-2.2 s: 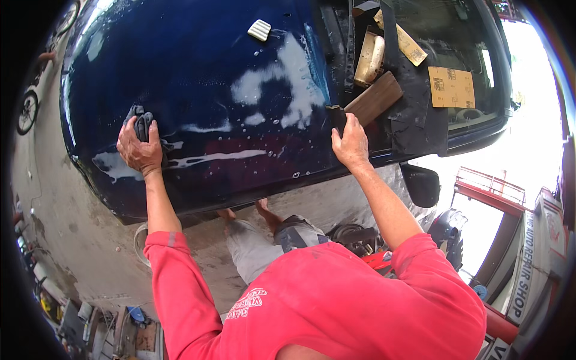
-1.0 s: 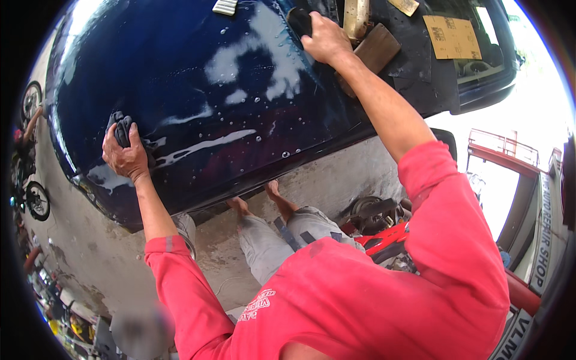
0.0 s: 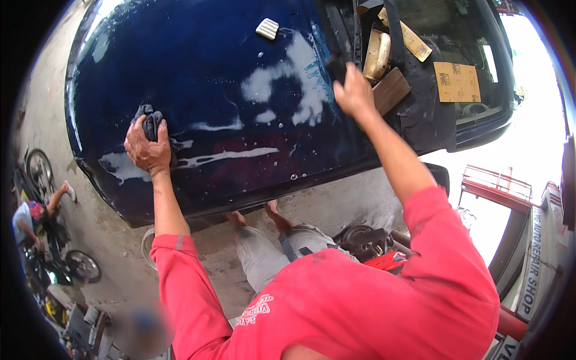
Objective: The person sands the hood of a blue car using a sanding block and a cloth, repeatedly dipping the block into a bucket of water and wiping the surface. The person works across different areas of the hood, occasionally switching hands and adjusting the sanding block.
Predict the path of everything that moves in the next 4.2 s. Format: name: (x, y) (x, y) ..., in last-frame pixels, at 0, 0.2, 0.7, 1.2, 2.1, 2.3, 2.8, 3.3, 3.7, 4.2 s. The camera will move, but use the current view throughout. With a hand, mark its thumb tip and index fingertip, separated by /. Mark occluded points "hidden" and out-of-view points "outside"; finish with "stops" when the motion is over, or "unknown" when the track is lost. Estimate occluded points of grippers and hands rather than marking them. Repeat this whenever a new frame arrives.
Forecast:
black sandpaper-wrapped sanding block: (337, 69) (343, 85) (407, 144) (379, 204) (337, 173) (333, 185) (321, 222) (323, 220) (330, 205) (334, 192)
dark grey cloth: (150, 124) (149, 125) (237, 95) (337, 155) (224, 117) stops
left hand: (161, 120)/(142, 115) (161, 122)/(142, 117) (256, 97)/(245, 80) (342, 169)/(347, 165) (339, 181)/(328, 167) (322, 187)/(323, 173) (261, 213)/(314, 187) (275, 217)/(310, 198) (300, 213)/(310, 189) (341, 210)/(316, 156)
right hand: (335, 79)/(346, 65) (342, 99)/(354, 82) (403, 148)/(403, 133) (375, 207)/(376, 197) (349, 171)/(347, 162) (341, 181)/(343, 179) (343, 215)/(342, 191) (348, 214)/(350, 190) (348, 198)/(367, 176) (339, 193)/(333, 181)

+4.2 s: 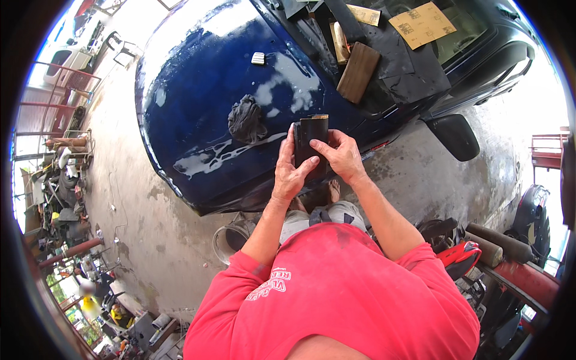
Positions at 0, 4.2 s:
black sandpaper-wrapped sanding block: (312, 144) (312, 73)
left hand: (317, 154)/(291, 122) (319, 88)/(310, 60)
right hand: (313, 143)/(317, 140) (465, 31)/(482, 26)

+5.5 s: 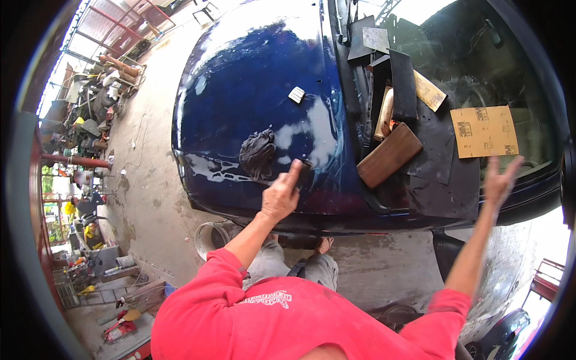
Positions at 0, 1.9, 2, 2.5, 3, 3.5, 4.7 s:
black sandpaper-wrapped sanding block: (301, 176) (319, 103) (314, 53) (310, 45) (313, 43) (311, 39) (316, 96)
dark grey cloth: (258, 153) (321, 165) stops
left hand: (293, 187)/(294, 157) (311, 105)/(316, 76) (312, 69)/(311, 44) (309, 60)/(308, 37) (310, 57)/(312, 34) (309, 52)/(309, 32) (306, 104)/(317, 78)
right hand: (488, 152)/(518, 155) (315, 177)/(318, 162) (313, 174)/(321, 162) (315, 170)/(323, 161) (314, 173)/(323, 161) (314, 173)/(323, 161) (316, 169)/(323, 158)

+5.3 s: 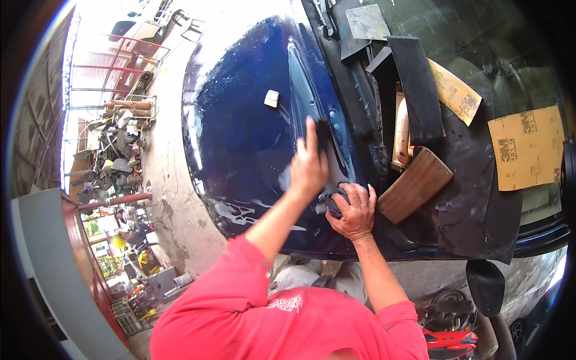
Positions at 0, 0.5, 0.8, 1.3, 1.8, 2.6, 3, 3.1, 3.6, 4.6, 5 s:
black sandpaper-wrapped sanding block: (320, 141) (319, 159) (293, 67) (300, 216) (262, 248) (230, 281) (266, 259) (269, 256) (275, 260) (227, 177) (234, 179)
dark grey cloth: (337, 203) (338, 203) (338, 200) (343, 202) (282, 228) (241, 266) (270, 250) (275, 254) (278, 243) (296, 178) (304, 111)
left hand: (317, 140)/(306, 106) (314, 163)/(311, 127) (295, 87)/(287, 55) (304, 232)/(304, 203) (259, 256)/(264, 238) (228, 286)/(232, 273) (265, 259)/(267, 259) (271, 254)/(273, 256) (273, 260)/(276, 259) (230, 183)/(230, 180) (235, 183)/(233, 182)
right hand: (331, 208)/(336, 198) (330, 210)/(336, 198) (332, 207)/(337, 196) (335, 199)/(343, 184) (300, 150)/(320, 116) (299, 201)/(299, 180) (311, 194)/(313, 168) (310, 192)/(317, 161) (318, 199)/(322, 172) (299, 189)/(316, 159) (306, 130)/(309, 110)

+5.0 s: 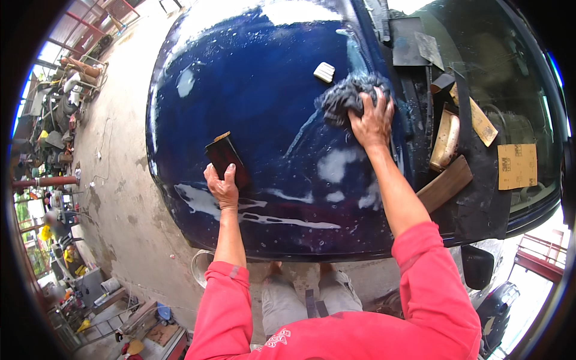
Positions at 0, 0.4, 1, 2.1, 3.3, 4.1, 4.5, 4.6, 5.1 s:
black sandpaper-wrapped sanding block: (226, 160) (234, 158) (340, 192) (361, 174) (363, 34) (359, 38) (362, 38) (360, 28) (357, 18)
dark grey cloth: (349, 97) (284, 157) (285, 168) (322, 123) (226, 62) (226, 51) (221, 46) stops
left hand: (229, 166)/(223, 165) (237, 163)/(228, 161) (320, 233)/(319, 202) (325, 137)/(325, 117) (231, 71)/(218, 53) (226, 61)/(219, 42) (221, 55)/(215, 38) (219, 53)/(214, 37) (218, 50)/(213, 36)
right hand: (346, 117)/(361, 97) (290, 181)/(284, 156) (333, 193)/(338, 181) (362, 195)/(375, 163) (363, 40)/(373, 15) (357, 37)/(357, 10) (359, 37)/(363, 12) (357, 29)/(362, 5) (357, 21)/outside

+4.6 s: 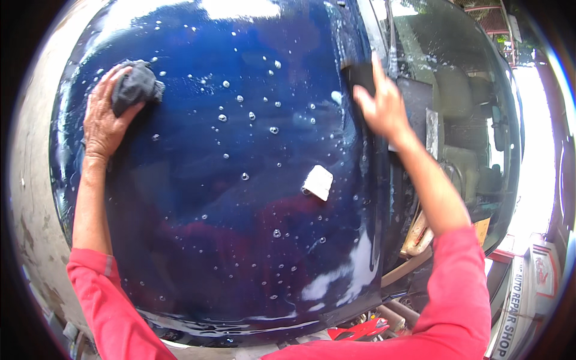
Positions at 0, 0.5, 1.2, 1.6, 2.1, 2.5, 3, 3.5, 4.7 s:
black sandpaper-wrapped sanding block: (359, 81) (357, 63) (348, 42) (342, 26) (345, 19) (349, 12) (339, 23) (297, 25) (300, 33)
right hand: (355, 81)/(373, 47) (355, 67)/(368, 33) (350, 58)/(361, 24) (343, 47)/(358, 24) (346, 36)/(357, 12) (348, 26)/(358, 2) (338, 41)/(346, 9) (306, 45)/(304, 7) (308, 43)/(307, 8)

